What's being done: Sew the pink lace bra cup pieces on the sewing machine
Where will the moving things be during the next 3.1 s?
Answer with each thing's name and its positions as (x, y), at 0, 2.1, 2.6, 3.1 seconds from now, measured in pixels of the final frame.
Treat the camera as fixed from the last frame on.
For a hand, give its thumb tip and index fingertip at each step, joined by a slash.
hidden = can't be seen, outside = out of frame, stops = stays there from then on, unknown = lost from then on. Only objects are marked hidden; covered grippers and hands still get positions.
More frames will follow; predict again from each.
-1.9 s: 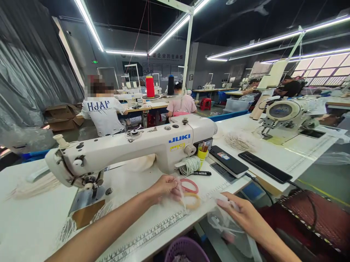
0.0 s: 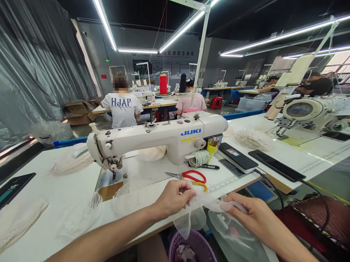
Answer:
small sheer pale pink fabric piece: (190, 211) (207, 209) (219, 206) (234, 203)
bunch of sheer white mesh fabric: (232, 229) hidden hidden (251, 227)
left hand: (198, 191)/(194, 196) (210, 193)/(211, 184) (215, 171)/(212, 179) (243, 186)/(222, 188)

